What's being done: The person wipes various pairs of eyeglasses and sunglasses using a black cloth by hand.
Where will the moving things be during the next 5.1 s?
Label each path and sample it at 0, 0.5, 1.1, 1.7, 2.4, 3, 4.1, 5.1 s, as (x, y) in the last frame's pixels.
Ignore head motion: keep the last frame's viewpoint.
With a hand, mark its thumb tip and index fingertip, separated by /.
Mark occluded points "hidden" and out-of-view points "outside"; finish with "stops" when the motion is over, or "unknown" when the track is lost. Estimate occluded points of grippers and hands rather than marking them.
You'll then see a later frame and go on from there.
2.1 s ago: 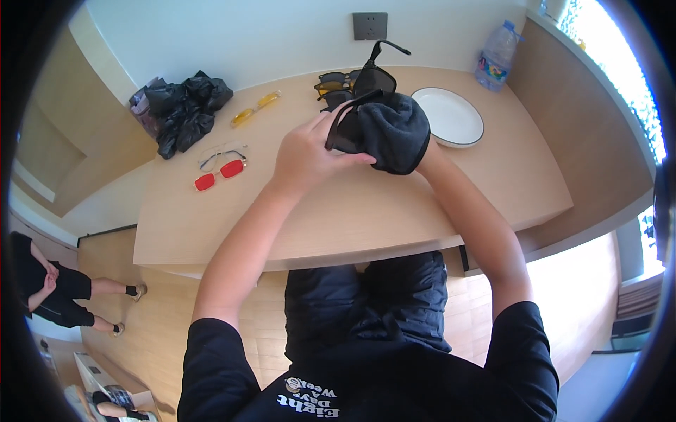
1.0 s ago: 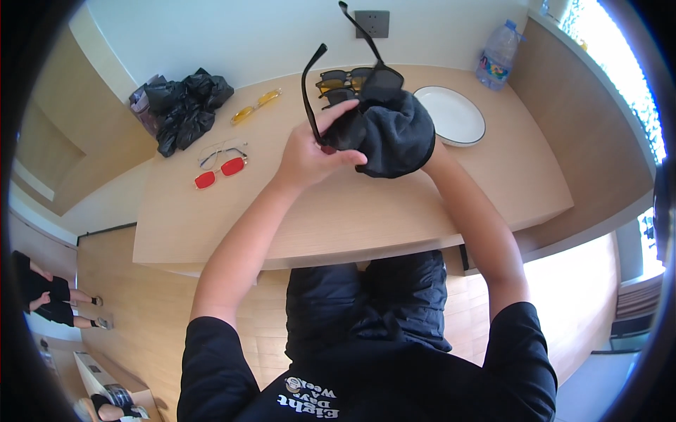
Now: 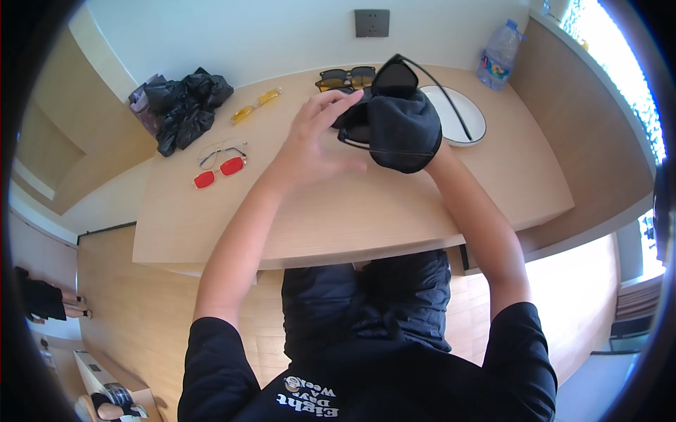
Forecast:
black square sunglasses: (374, 103) (355, 110) (335, 101) (298, 89) (342, 124) (329, 115) (332, 114) (311, 108)
black cleaning cloth: (402, 131) (393, 136) (381, 145) (386, 138) (389, 141) (389, 131) (390, 134) (450, 99)
left hand: (361, 152)/(355, 92) (347, 113)/(354, 111) (325, 99)/(338, 101) (298, 95)/(318, 83) (360, 138)/(345, 122) (353, 127)/(337, 113) (349, 121)/(331, 111) (304, 94)/(332, 105)
right hand: (368, 127)/(361, 111) (358, 135)/(357, 108) (355, 132)/(357, 129) (354, 128)/(349, 127) (357, 138)/(346, 116) (363, 127)/(359, 97) (367, 138)/(368, 122) (418, 94)/(408, 80)

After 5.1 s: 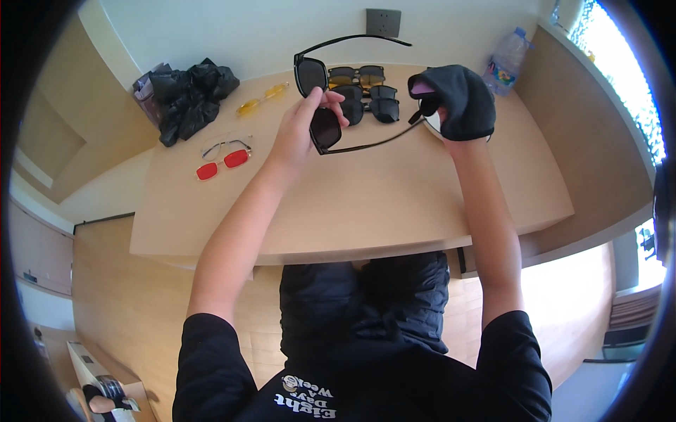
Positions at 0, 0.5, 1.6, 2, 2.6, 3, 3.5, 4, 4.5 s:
black square sunglasses: (320, 103) (343, 131) (315, 104) (315, 105) (336, 102) (295, 99) (362, 119) (360, 120) (350, 101)
black cleaning cloth: (458, 101) (406, 122) (409, 121) (398, 142) (386, 151) (397, 131) (404, 133) (400, 136) (396, 132)
left hand: (313, 89)/(341, 101) (335, 105)/(359, 147) (298, 87)/(327, 107) (295, 88)/(326, 108) (347, 106)/(346, 113) (294, 85)/(312, 93) (380, 148)/(357, 123) (367, 159)/(359, 120) (331, 102)/(354, 105)
right hand: (427, 95)/(419, 81) (382, 118)/(383, 76) (391, 99)/(383, 78) (376, 122)/(362, 116) (359, 145)/(353, 137) (375, 117)/(361, 101) (371, 126)/(369, 125) (369, 121)/(367, 116) (360, 129)/(365, 112)

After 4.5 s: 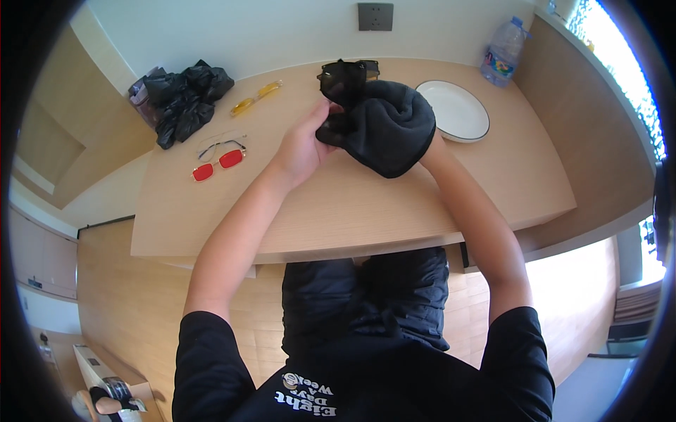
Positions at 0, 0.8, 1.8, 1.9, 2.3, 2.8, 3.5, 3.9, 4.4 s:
black square sunglasses: (340, 97) (363, 95) (333, 100) (331, 101) (337, 108) (275, 122) (214, 176) stops
black cleaning cloth: (389, 127) (386, 138) (382, 132) (383, 133) (386, 131) (397, 124) (408, 109) (443, 93) (445, 94)
left hand: (322, 98)/(347, 100) (345, 113)/(360, 99) (346, 116)/(340, 88) (342, 115)/(337, 89) (343, 123)/(335, 80) (273, 137)/(263, 111) (221, 192)/(207, 163) (335, 128)/(335, 100) (340, 107)/(343, 89)
right hand: (352, 125)/(357, 107) (358, 127)/(356, 113) (351, 127)/(350, 109) (347, 134)/(348, 115) (358, 144)/(360, 114) (372, 111)/(376, 96) (384, 93)/(385, 79) (426, 71)/(430, 46) (423, 72)/(428, 48)

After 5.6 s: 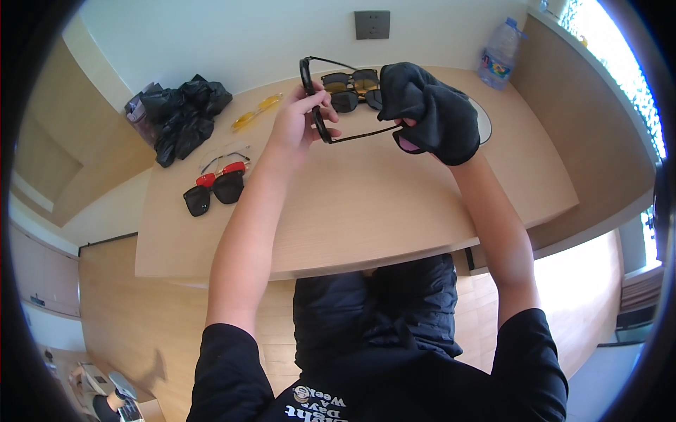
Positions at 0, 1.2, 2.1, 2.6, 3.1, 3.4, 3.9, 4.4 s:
black cleaning cloth: (435, 112) (412, 134) (446, 117) (457, 106) (428, 120) (433, 120) (407, 136) (404, 140)
black rounded sunglasses: (317, 101) (377, 117) (397, 135) (402, 140) (388, 128) (381, 121) (387, 96) (387, 100)
left hand: (322, 91)/(323, 89) (349, 121)/(386, 81) (367, 133)/(378, 129) (392, 152)/(390, 146) (378, 123)/(374, 139) (364, 104)/(372, 124) (365, 109)/(379, 111) (364, 117)/(356, 92)
right hand: (397, 117)/(415, 116) (370, 133)/(367, 116) (406, 110)/(402, 95) (426, 91)/(422, 82) (406, 93)/(389, 96) (392, 108)/(386, 102) (378, 114)/(366, 101) (378, 121)/(371, 113)

